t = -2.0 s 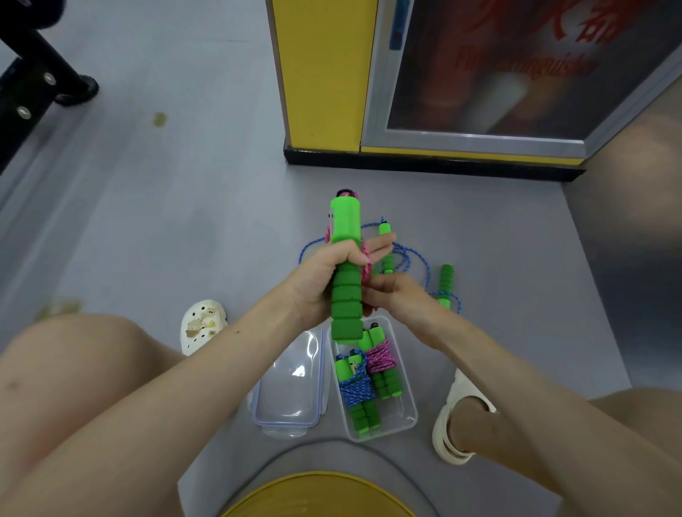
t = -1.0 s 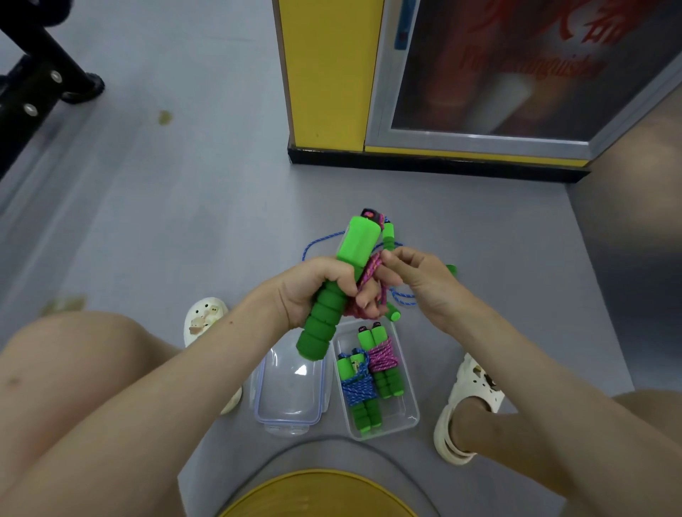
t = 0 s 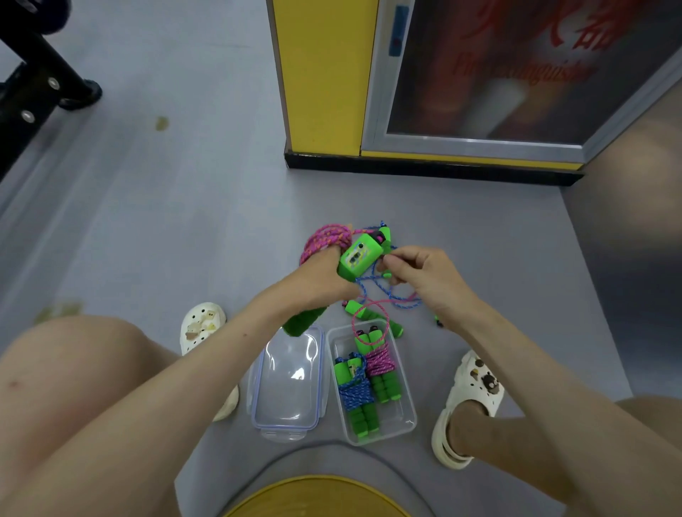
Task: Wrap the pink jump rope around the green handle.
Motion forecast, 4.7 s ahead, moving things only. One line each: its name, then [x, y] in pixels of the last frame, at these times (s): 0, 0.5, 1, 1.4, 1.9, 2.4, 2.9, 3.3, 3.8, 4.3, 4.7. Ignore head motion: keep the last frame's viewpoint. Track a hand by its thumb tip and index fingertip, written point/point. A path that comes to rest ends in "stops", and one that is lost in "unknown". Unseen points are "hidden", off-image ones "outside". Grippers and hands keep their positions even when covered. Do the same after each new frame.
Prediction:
pink jump rope with green handles: [345, 267] [359, 287] [361, 266] [348, 273] [338, 304] [360, 274] [352, 265] [339, 297] [354, 277] [347, 261] [351, 287]
left hand: [356, 291]/[353, 269] [372, 314]/[408, 304] [387, 267]/[407, 225] [360, 296]/[349, 275] [346, 329]/[375, 326] [384, 282]/[427, 250] [368, 290]/[367, 261] [343, 324]/[364, 319] [368, 292]/[412, 279] [369, 278]/[382, 254] [358, 318]/[360, 301]
right hand: [385, 258]/[377, 266] [384, 252]/[379, 265] [365, 279]/[366, 298] [370, 278]/[362, 283] [375, 271]/[362, 274] [375, 269]/[361, 268] [367, 291]/[359, 294] [375, 276]/[367, 273] [376, 269]/[369, 274] [357, 303]/[352, 304] [368, 289]/[362, 284]

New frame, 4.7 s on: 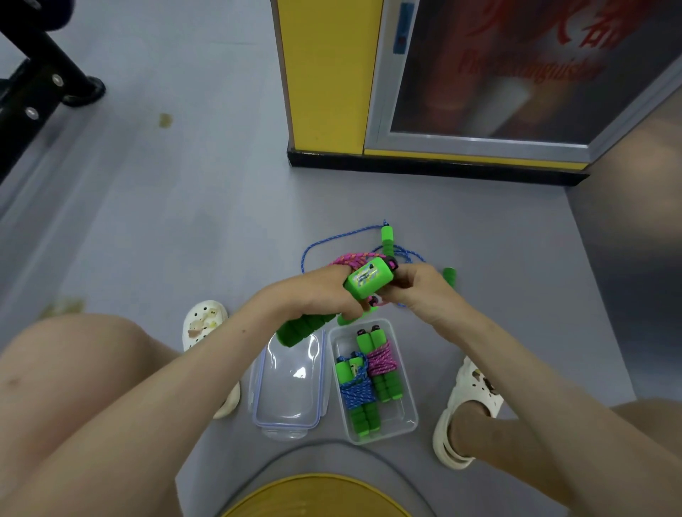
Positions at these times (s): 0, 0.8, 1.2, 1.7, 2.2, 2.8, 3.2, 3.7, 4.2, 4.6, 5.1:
pink jump rope with green handles: [354, 287] [353, 279] [357, 261] [330, 259] [332, 273] [373, 287] [375, 281] [401, 276] [345, 267] [341, 288] [365, 280]
left hand: [360, 317]/[363, 300] [369, 290]/[402, 283] [367, 254]/[409, 231] [349, 244]/[348, 214] [350, 276]/[349, 256] [387, 298]/[401, 283] [390, 288]/[404, 275] [355, 290]/[386, 277] [328, 260]/[326, 260] [329, 253]/[327, 230] [346, 257]/[348, 264]
right hand: [371, 289]/[364, 284] [393, 247]/[390, 279] [383, 277]/[376, 278] [363, 293]/[367, 304] [370, 286]/[370, 261] [375, 285]/[372, 241] [386, 268]/[383, 236] [425, 273]/[421, 243] [403, 240]/[419, 235] [411, 226]/[413, 227] [411, 219]/[406, 218]

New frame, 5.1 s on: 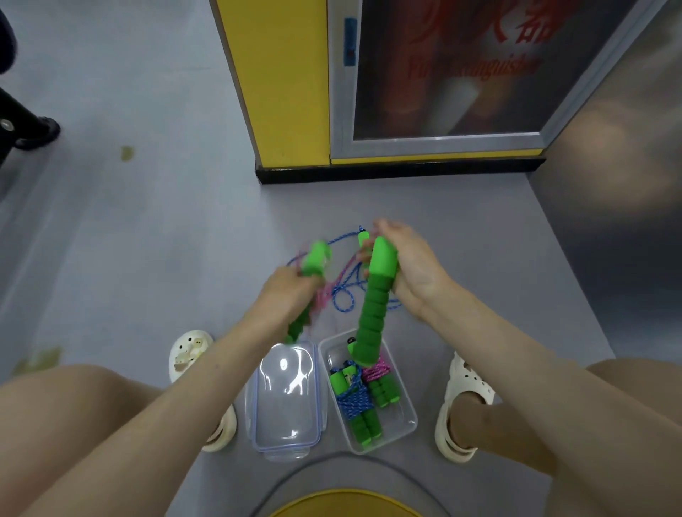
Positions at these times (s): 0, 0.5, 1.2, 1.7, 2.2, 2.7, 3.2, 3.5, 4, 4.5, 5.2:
pink jump rope with green handles: [341, 290] [349, 296] [362, 307] [358, 300] [355, 288] [339, 277] [331, 267] [323, 263] [323, 263] [325, 258] [350, 265]
left hand: [320, 270]/[322, 277] [350, 283]/[356, 276] [367, 299]/[374, 291] [374, 318]/[381, 309] [366, 300]/[381, 298] [345, 275]/[367, 278] [337, 264]/[357, 262] [328, 258]/[350, 256] [341, 276]/[339, 262] [322, 273]/[309, 263] [359, 281]/[337, 264]
right hand: [377, 225]/[373, 224] [360, 254]/[360, 229] [355, 254]/[365, 238] [369, 224]/[364, 232] [410, 215]/[359, 232] [356, 276]/[344, 270] [365, 258]/[372, 245] [354, 250]/[349, 253] [347, 257]/[346, 271] [336, 274]/[332, 293] [354, 246]/[360, 274]

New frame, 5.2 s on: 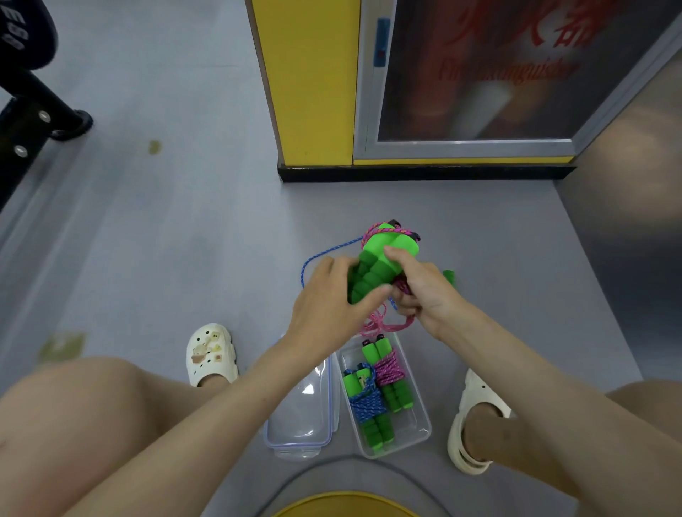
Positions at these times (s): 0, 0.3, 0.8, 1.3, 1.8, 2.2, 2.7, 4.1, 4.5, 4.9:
pink jump rope with green handles: [377, 269] [369, 288] [364, 290] [356, 277] [353, 279] [347, 271] [369, 265] [349, 272] [361, 265] [362, 263]
left hand: [386, 286]/[363, 267] [381, 276]/[381, 288] [384, 289]/[381, 291] [380, 288]/[379, 268] [377, 299]/[357, 255] [360, 294]/[342, 241] [328, 292]/[360, 234] [362, 293]/[351, 264] [359, 286]/[351, 240] [311, 307]/[334, 256]
right hand: [381, 249]/[387, 278] [378, 252]/[384, 279] [374, 255]/[375, 285] [387, 244]/[344, 285] [372, 290]/[362, 299] [381, 270]/[383, 289] [364, 247]/[355, 288] [373, 264]/[368, 293] [375, 277]/[383, 302] [365, 279]/[359, 298]

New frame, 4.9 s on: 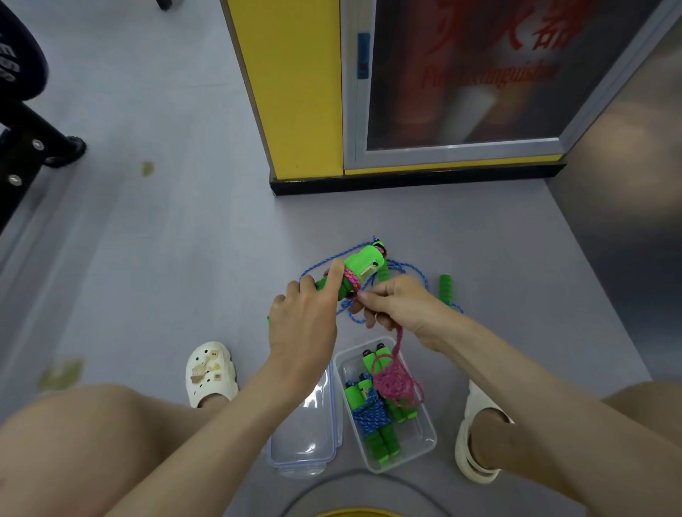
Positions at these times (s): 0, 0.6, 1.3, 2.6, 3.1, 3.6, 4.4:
pink jump rope with green handles: [353, 276] [369, 276] [351, 269] [355, 269] [365, 275] [348, 274] [274, 261]
left hand: [304, 323]/[324, 270] [382, 296]/[361, 254] [355, 304]/[345, 255] [318, 303]/[332, 240] [369, 283]/[335, 237] [360, 300]/[352, 276] [290, 274]/[278, 261]
right hand: [356, 292]/[351, 311] [365, 262]/[390, 286] [366, 280]/[366, 302] [356, 286]/[350, 307] [367, 264]/[375, 292] [364, 273]/[360, 296] [426, 364]/[404, 362]

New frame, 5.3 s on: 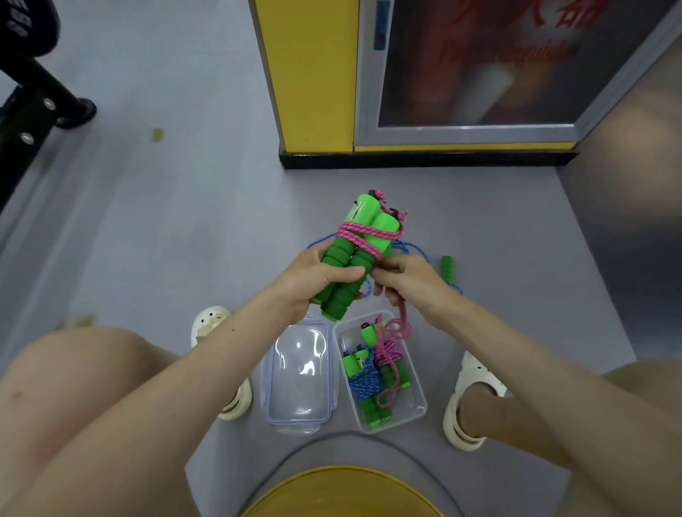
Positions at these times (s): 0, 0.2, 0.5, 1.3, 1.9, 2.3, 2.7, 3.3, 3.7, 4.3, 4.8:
pink jump rope with green handles: [357, 252] [358, 256] [359, 246] [381, 242] [367, 248] [359, 248] [359, 246] [364, 244] [369, 246] [367, 250] [361, 243]
left hand: [365, 277]/[362, 254] [363, 282]/[360, 255] [355, 270]/[344, 231] [363, 285]/[365, 224] [376, 265]/[377, 259] [362, 271]/[358, 247] [363, 271]/[353, 233] [346, 262]/[347, 217] [337, 279]/[353, 229] [365, 256]/[352, 240] [361, 269]/[355, 246]
right hand: [372, 273]/[365, 276] [375, 273]/[371, 285] [367, 275]/[367, 286] [367, 241]/[371, 270] [382, 237]/[369, 266] [375, 274]/[371, 278] [369, 271]/[372, 285] [366, 272]/[356, 282] [367, 265]/[356, 279] [376, 242]/[374, 273] [370, 261]/[366, 278]

